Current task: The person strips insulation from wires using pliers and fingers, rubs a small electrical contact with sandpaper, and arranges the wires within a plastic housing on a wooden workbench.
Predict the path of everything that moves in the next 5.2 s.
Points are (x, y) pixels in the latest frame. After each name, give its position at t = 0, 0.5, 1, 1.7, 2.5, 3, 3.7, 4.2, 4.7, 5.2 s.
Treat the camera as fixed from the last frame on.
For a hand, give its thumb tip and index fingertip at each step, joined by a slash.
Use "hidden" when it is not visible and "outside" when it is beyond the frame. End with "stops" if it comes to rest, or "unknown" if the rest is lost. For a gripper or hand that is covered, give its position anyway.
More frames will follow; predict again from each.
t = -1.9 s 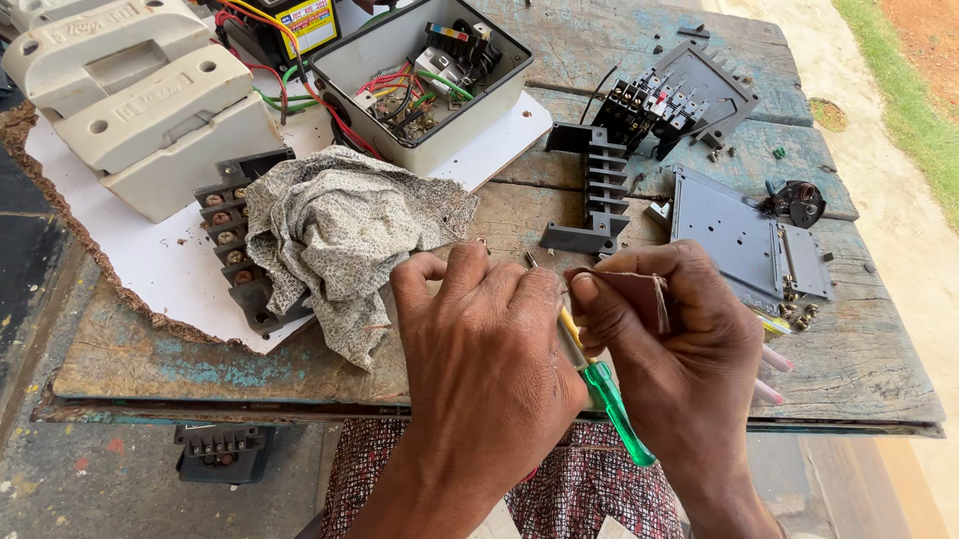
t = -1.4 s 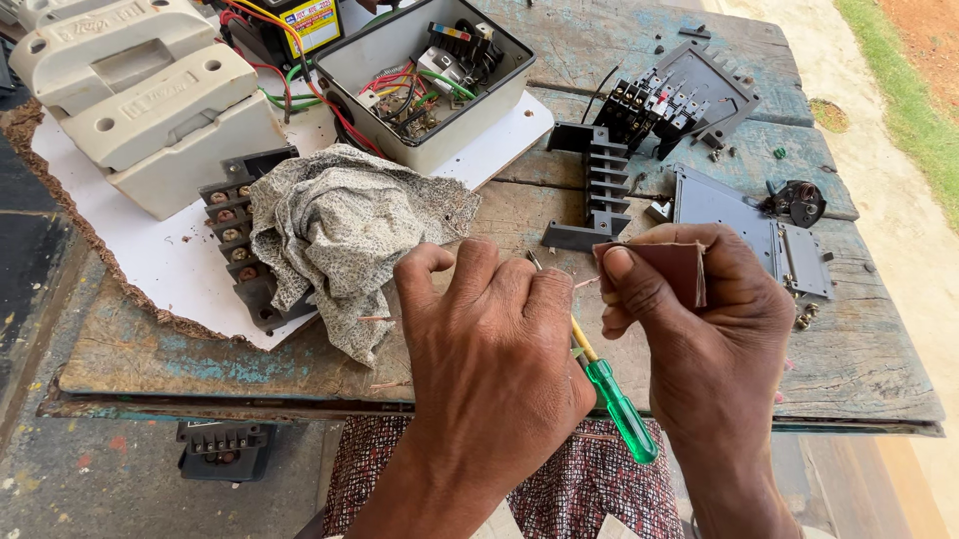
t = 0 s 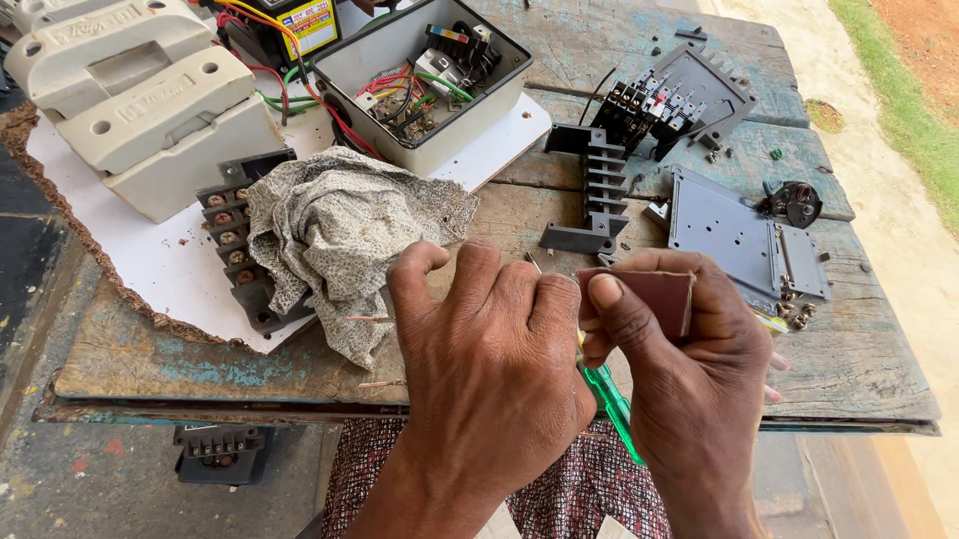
folded reddish-brown sandpaper: (652, 299) (643, 307) (643, 302) (649, 298) (655, 307) (663, 295) (650, 283) (647, 282) (652, 279) (656, 273)
black coil assembly with copper leads and small circuit board: hidden hidden hidden hidden (577, 360) (580, 364) (589, 388) (583, 383) (580, 375) (577, 369)
left hand: (568, 316)/(561, 303) (551, 320)/(551, 310) (552, 318)/(548, 309) (555, 331)/(550, 317) (554, 331)/(555, 299) (552, 327)/(556, 307) (546, 329)/(558, 303) (559, 327)/(559, 310) stops
right hand: (606, 288)/(610, 272) (593, 289)/(602, 278) (596, 283)/(603, 280) (601, 286)/(606, 279) (608, 290)/(611, 288) (617, 292)/(613, 287) (602, 273)/(618, 271) (596, 276)/(610, 282) (601, 276)/(605, 286) (607, 267)/(612, 284)

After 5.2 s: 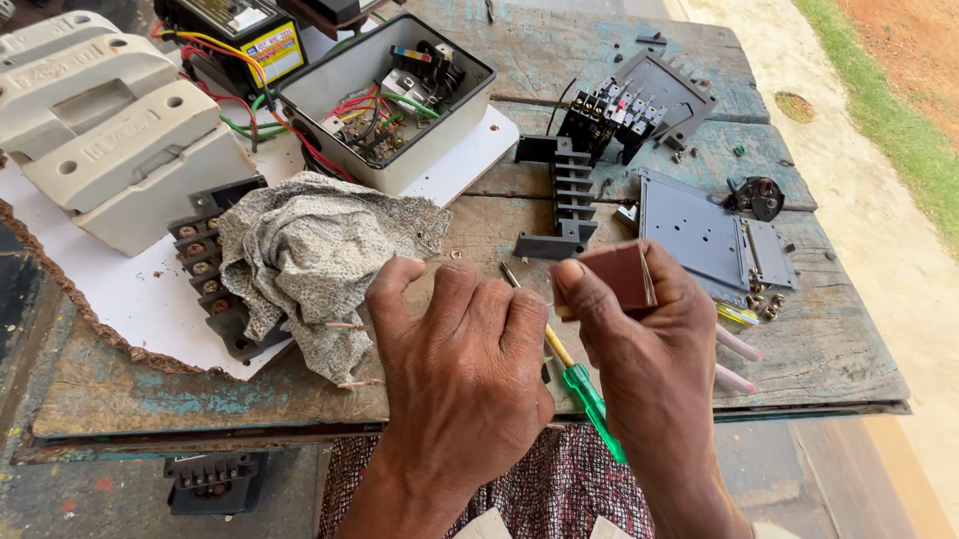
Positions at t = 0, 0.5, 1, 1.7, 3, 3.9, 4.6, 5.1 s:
folded reddish-brown sandpaper: (614, 275) (619, 284) (653, 295) (550, 300) (576, 327) (580, 317) (578, 290) (584, 297)
black coil assembly with copper leads and small circuit board: (542, 373) (545, 373) (538, 360) (474, 328) (483, 289) (470, 296) stops
left hand: (523, 336)/(527, 314) (518, 341)/(529, 313) (501, 326)/(522, 297) (471, 283)/(467, 252) (522, 336)/(533, 306) (522, 331)/(530, 320) (513, 334)/(530, 311) (515, 337)/(526, 321)
right hand: (567, 272)/(574, 289) (578, 280)/(578, 291) (620, 283)/(629, 271) (554, 263)/(542, 275) (577, 301)/(568, 299) (545, 310)/(563, 307) (550, 295)/(559, 297) (550, 304)/(565, 305)

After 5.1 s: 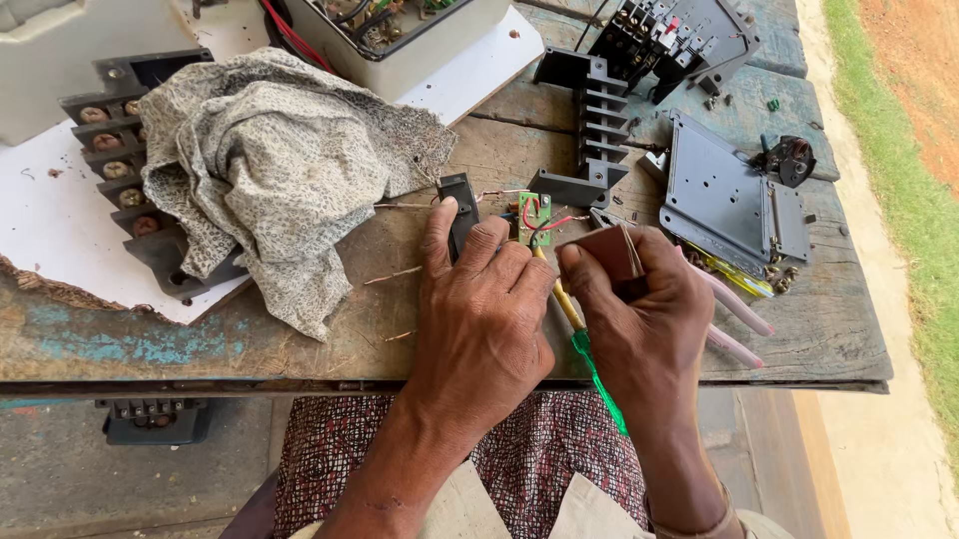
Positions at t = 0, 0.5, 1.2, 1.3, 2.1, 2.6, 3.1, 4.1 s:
folded reddish-brown sandpaper: (608, 252) (611, 265) (615, 259) (604, 282) (613, 276) (641, 283) (627, 268) (626, 248)
right hand: (569, 256)/(583, 258) (575, 260)/(586, 267) (586, 260)/(605, 256) (570, 279)/(589, 267) (580, 270)/(595, 267) (601, 267)/(615, 282) (590, 266)/(613, 281) (585, 251)/(597, 266)

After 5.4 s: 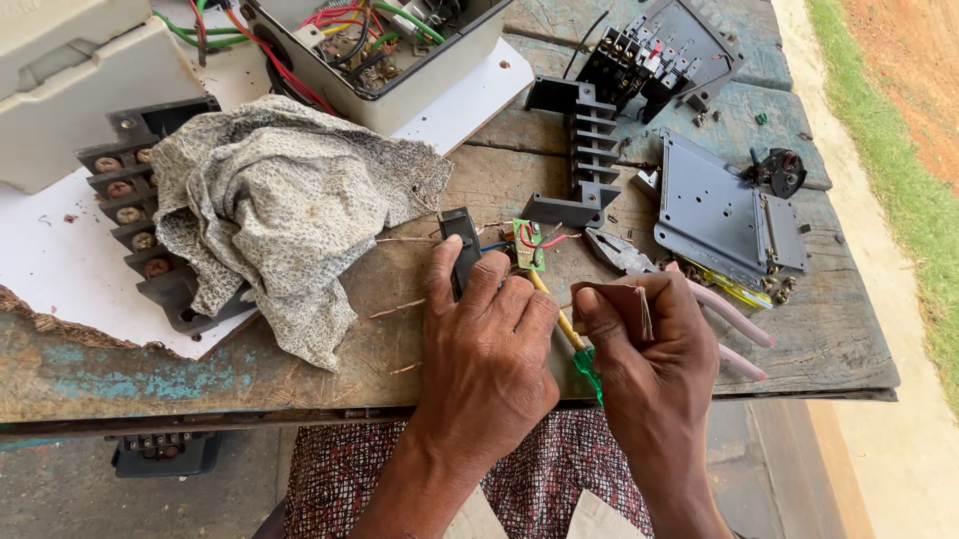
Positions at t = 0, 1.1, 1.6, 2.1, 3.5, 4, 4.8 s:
folded reddish-brown sandpaper: (620, 307) (613, 280) (613, 294) (616, 296) (611, 271) (606, 287) (608, 305)
right hand: (583, 293)/(601, 300) (577, 274)/(605, 290) (578, 286)/(607, 289) (587, 288)/(610, 288) (576, 266)/(607, 288) (575, 285)/(602, 300) (572, 293)/(593, 289)

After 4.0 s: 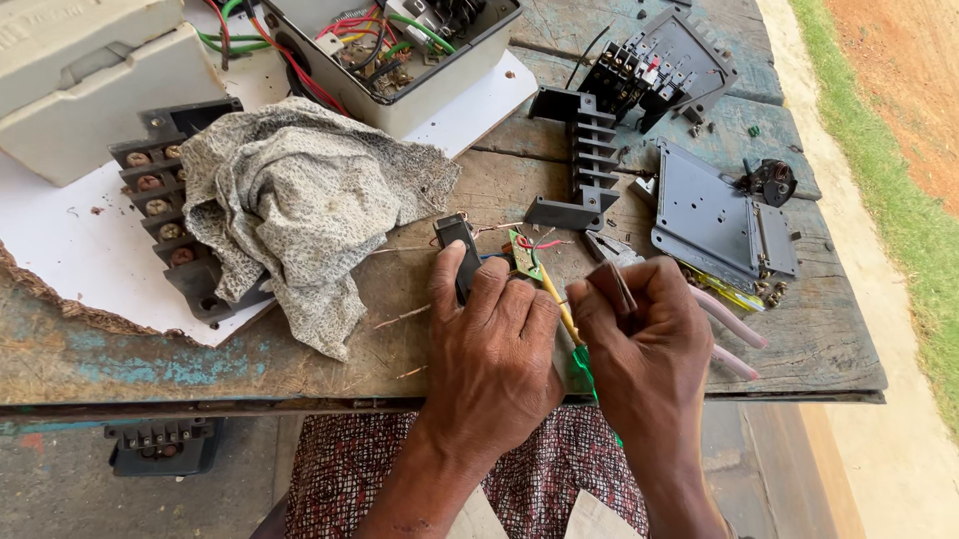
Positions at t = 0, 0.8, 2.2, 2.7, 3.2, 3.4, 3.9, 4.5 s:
folded reddish-brown sandpaper: (607, 286) (608, 303) (574, 271) (571, 224) (585, 254) (593, 246) (587, 237) (577, 227)
black coil assembly with copper leads and small circuit board: (469, 262) (464, 254) (456, 227) (482, 251) (469, 244) (516, 264) (526, 285) (528, 315)
left hand: (552, 313)/(545, 303) (531, 315)/(545, 293) (538, 304)/(542, 253) (525, 335)/(502, 170) (534, 301)/(489, 188) (576, 304)/(581, 212) (546, 316)/(550, 231) (548, 234)/(564, 231)
right hand: (578, 283)/(603, 298) (574, 291)/(595, 287) (567, 261)/(555, 253) (578, 219)/(569, 195) (595, 249)/(584, 231) (602, 257)/(593, 238) (593, 246)/(582, 235) (586, 210)/(582, 206)

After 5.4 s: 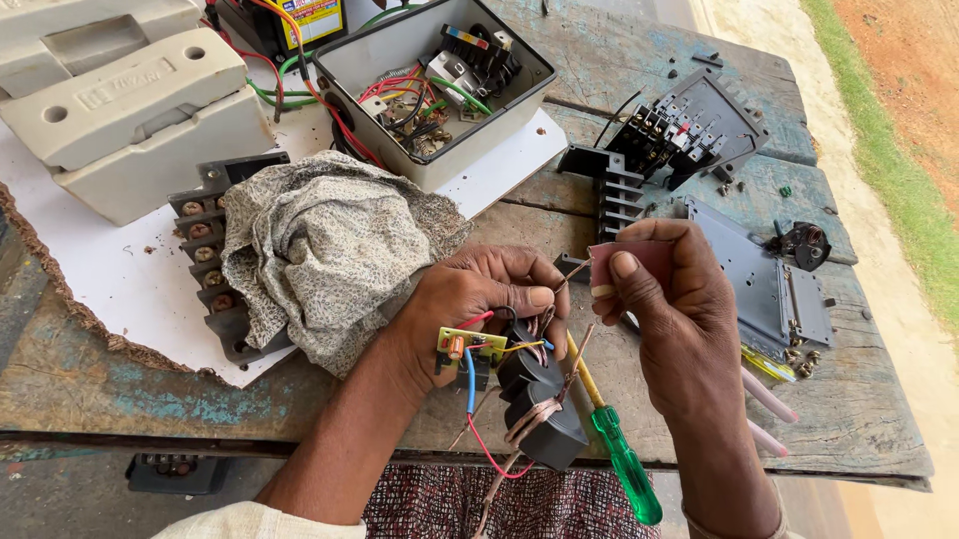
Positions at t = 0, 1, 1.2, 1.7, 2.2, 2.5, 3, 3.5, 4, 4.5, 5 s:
folded reddish-brown sandpaper: (637, 268) (624, 271) (614, 283) (614, 294) (610, 281) (609, 287) (615, 272) (679, 274) (630, 274) (622, 278) (618, 292)
black coil assembly with copper leads and small circuit board: (530, 389) (548, 409) (553, 412) (567, 413) (572, 407) (573, 404) (574, 414) (558, 416) (577, 415) stops
left hand: (547, 295)/(562, 304) (561, 311)/(570, 314) (561, 307)/(578, 312) (564, 305)/(585, 300) (565, 305)/(586, 298) (564, 303)/(585, 302) (569, 311)/(586, 311) (559, 309)/(572, 318) (566, 313)/(580, 319) (570, 320)/(584, 327) (573, 314)/(582, 321)
right hand: (620, 259)/(622, 247) (593, 263)/(606, 262) (580, 271)/(609, 273) (588, 278)/(614, 286) (585, 273)/(612, 281) (584, 274)/(609, 284) (591, 261)/(617, 272) (668, 266)/(674, 248) (608, 267)/(621, 279) (591, 267)/(616, 276) (580, 276)/(609, 286)

